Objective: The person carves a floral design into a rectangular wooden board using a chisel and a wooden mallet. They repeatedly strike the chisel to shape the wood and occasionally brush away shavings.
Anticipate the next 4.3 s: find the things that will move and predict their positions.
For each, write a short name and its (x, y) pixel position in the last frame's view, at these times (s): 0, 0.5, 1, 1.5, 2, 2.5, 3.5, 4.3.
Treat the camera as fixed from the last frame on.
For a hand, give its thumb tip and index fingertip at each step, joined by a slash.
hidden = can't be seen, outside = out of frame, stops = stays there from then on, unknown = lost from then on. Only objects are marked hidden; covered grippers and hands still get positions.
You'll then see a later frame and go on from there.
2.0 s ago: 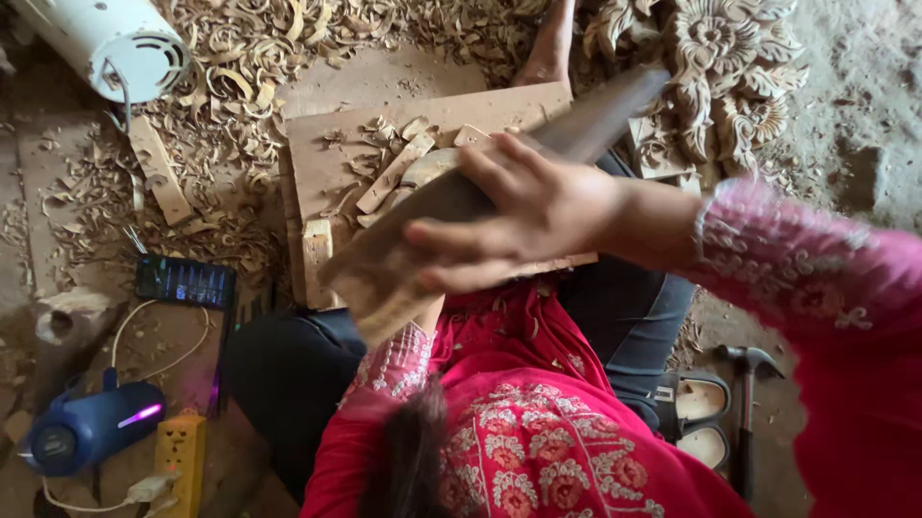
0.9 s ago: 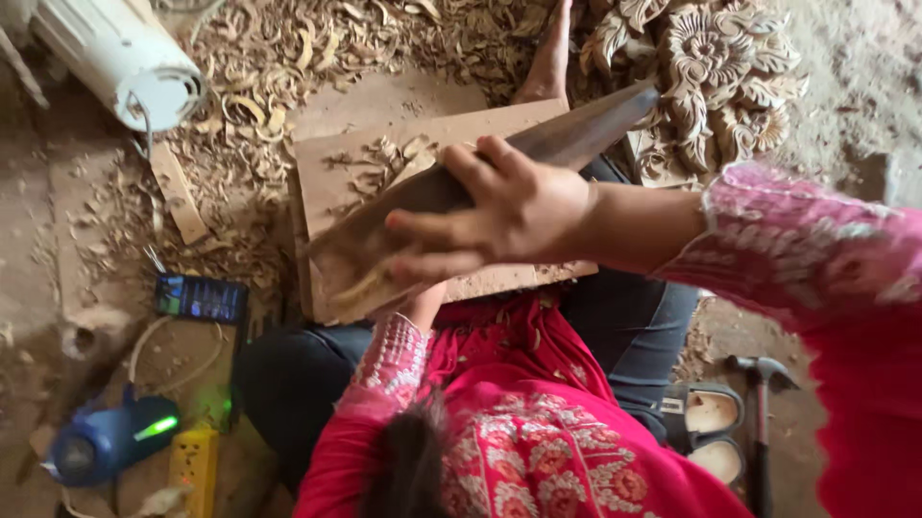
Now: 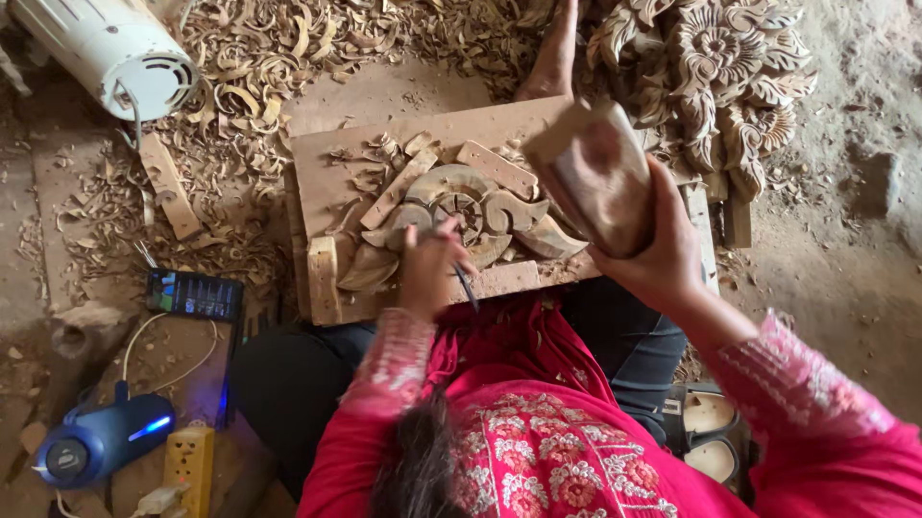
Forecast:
wooden mallet: (594, 180) (567, 235) (564, 235) (564, 233) (560, 232) (560, 236) (472, 119) (512, 83)
thin metal chisel: (462, 281) (471, 226) (422, 223) (373, 220) (388, 205) (387, 207) hidden (397, 197)
left hand: (447, 241)/(464, 251) (473, 229)/(460, 225) (427, 215)/(421, 221) (401, 216)/(399, 212) (414, 206)/(405, 204) (413, 206)/(404, 203) (428, 197)/(416, 198) (419, 201)/(412, 202)
right hand: (589, 253)/(648, 158) (580, 292)/(603, 209) (574, 291)/(601, 208) (573, 291)/(603, 211) (572, 291)/(599, 208) (574, 289)/(597, 213) (466, 146)/(424, 100) (527, 175)/(607, 36)

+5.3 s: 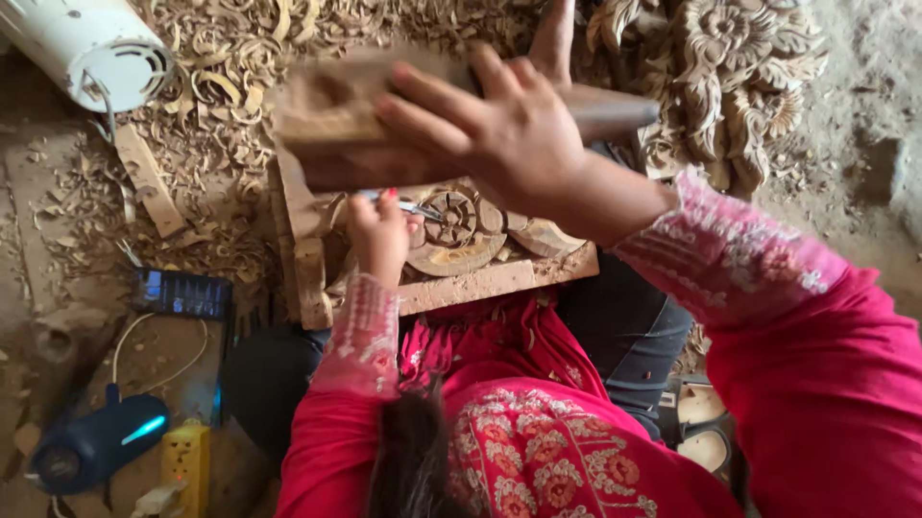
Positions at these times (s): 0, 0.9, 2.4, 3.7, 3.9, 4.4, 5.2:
wooden mallet: (439, 122) (578, 104) (502, 85) (562, 250) (591, 204) (690, 43) (675, 187)
thin metal chisel: (401, 204) (402, 173) (429, 164) (449, 171) (452, 162) (457, 167) (501, 197)
left hand: (390, 190)/(389, 194) (428, 184)/(416, 180) (437, 183)/(432, 185) (460, 195)/(454, 191) (463, 191)/(459, 190) (462, 191)/(456, 195) (414, 248)/(411, 246)
right hand: (473, 153)/(411, 94) (580, 186)/(669, 77) (507, 109)/(483, 28) (581, 307)/(607, 230) (593, 272)/(634, 187) (605, 95)/(676, 23) (655, 256)/(730, 169)

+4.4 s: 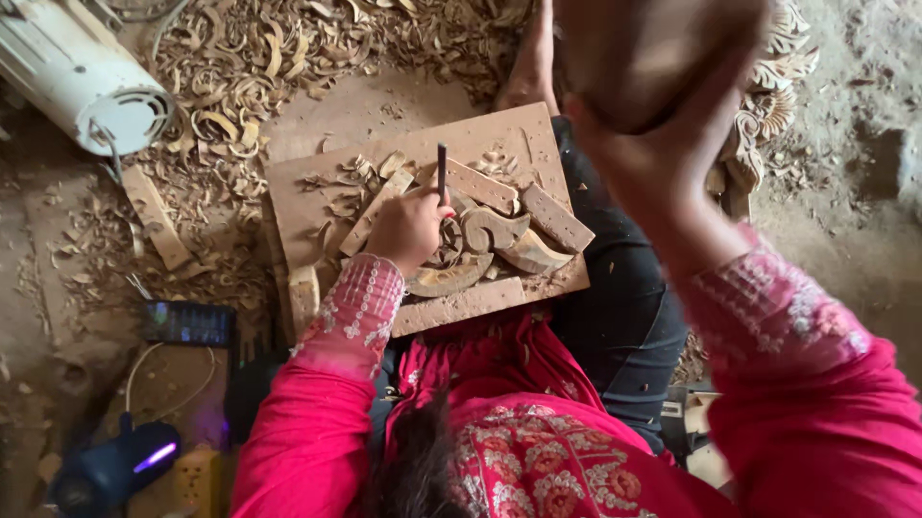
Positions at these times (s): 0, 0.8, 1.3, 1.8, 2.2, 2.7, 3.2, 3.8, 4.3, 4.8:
wooden mallet: (648, 58) (657, 192) (711, 262) (721, 262) (756, 212) (554, 179) (705, 192) (740, 230) (767, 237) (689, 222)
thin metal chisel: (442, 181) (486, 211) (520, 233) (527, 212) (525, 206) (530, 229) (535, 249) (524, 245) (526, 233) (545, 267)
left hand: (448, 205)/(444, 209) (402, 265)/(400, 263) (570, 239)/(570, 223) (545, 203)/(553, 211) (537, 196)/(547, 207) (514, 200)/(522, 207) (601, 262)/(578, 266) (559, 237)/(552, 248) (541, 229)/(540, 241) (595, 286)/(568, 278)
right hand: (572, 111)/(630, 41) (641, 262)/(710, 173) (672, 308)/(762, 254) (685, 308)/(776, 253) (661, 282)/(752, 158) (595, 263)/(597, 122) (672, 277)/(787, 134) (676, 315)/(769, 182) (650, 325)/(712, 193) (664, 324)/(756, 191)

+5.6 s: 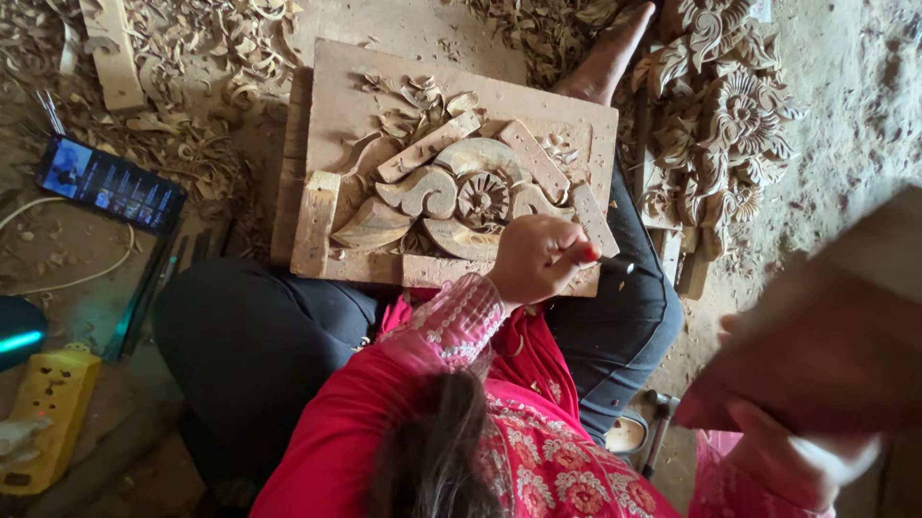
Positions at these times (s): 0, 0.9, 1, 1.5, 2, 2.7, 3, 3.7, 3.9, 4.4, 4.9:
wooden mallet: (814, 338) (630, 295) (649, 299) (583, 273) (560, 272) (681, 219) (530, 144) (578, 177) (625, 188) (726, 207) (644, 231)
thin metal chisel: (579, 255) (482, 226) (472, 223) (419, 207) (403, 212) hidden hidden (343, 195) (400, 225) (463, 230) (447, 220)
left hand: (596, 250)/(564, 260) (581, 271)/(554, 265) (566, 311)/(538, 288) (455, 220)/(456, 216) (433, 205)/(420, 200) (449, 203)/(442, 197) (451, 200)/(444, 187) (385, 187)/(380, 185) (445, 215)/(437, 210) (485, 226)/(478, 224) (466, 207)/(459, 203)
right hand: (671, 379)/(788, 291) (616, 377)/(685, 310) (621, 380)/(703, 308) (572, 336)/(636, 261) (547, 332)/(606, 258) (603, 197)/(786, 223) (575, 223)/(556, 179) (578, 242)/(656, 155) (617, 262)/(709, 179) (675, 291)/(840, 230) (659, 284)/(720, 256)

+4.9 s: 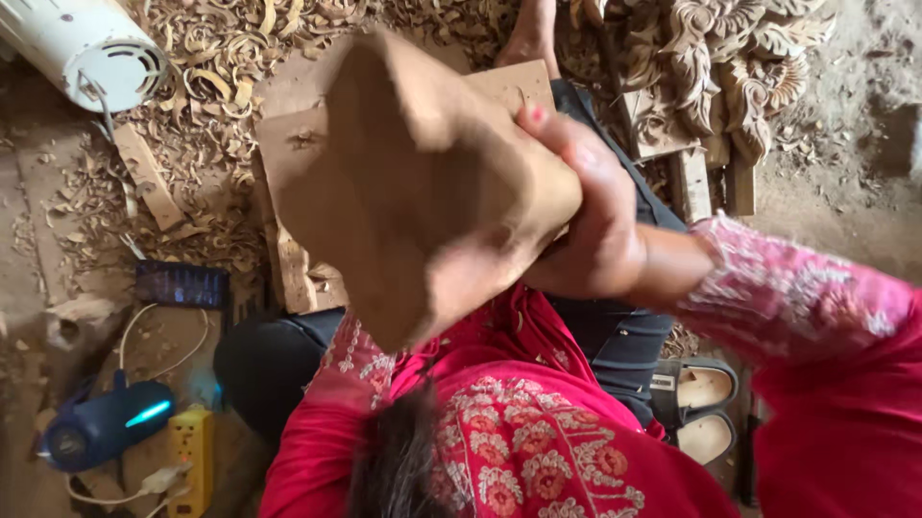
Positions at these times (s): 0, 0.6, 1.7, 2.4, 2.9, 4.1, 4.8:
wooden mallet: (425, 187) (509, 191) (715, 253) (717, 252) (712, 219) (658, 216) (738, 156)
thin metal chisel: (388, 226) (376, 222) (511, 194) (510, 191) (509, 188) (505, 195) (506, 185)
left hand: (416, 206)/(409, 205) (402, 209)/(398, 204) (551, 189)/(539, 190) (549, 183)/(533, 191) (550, 181)/(534, 193) (549, 184)/(535, 194) (540, 175)/(529, 186)
right hand: (506, 223)/(477, 184) (539, 215)/(536, 185) (663, 291)/(748, 244) (665, 291)/(749, 246) (646, 264)/(715, 174) (614, 248)/(674, 145) (650, 224)/(708, 136)

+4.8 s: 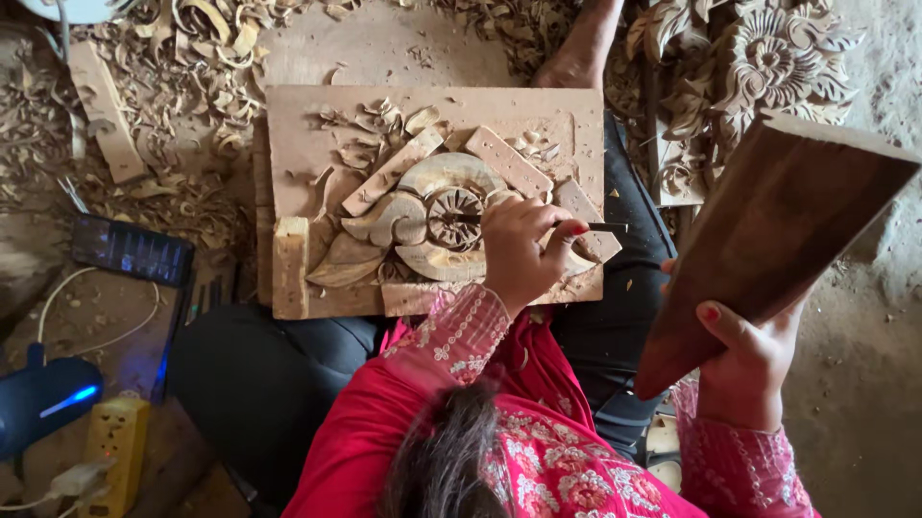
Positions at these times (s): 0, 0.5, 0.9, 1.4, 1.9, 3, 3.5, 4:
wooden mallet: (764, 237) (645, 195) (725, 206) (637, 199) (610, 169) (543, 271) stops
thin metal chisel: (543, 223) (505, 215) (529, 224) (501, 217) hidden (377, 225) (422, 246) (402, 238)
left hand: (585, 222)/(565, 228) (530, 204)/(520, 222) (553, 225)/(545, 232) (545, 206)/(541, 218) (506, 181)/(512, 197) (413, 221)/(412, 216) (451, 250)/(445, 247) (433, 231)/(435, 232)
right hand: (707, 310)/(773, 229) (628, 298)/(721, 155) (668, 306)/(791, 170) (617, 308)/(715, 147) (586, 285)/(668, 125) (506, 345)/(535, 294) (410, 316)/(404, 296) unknown

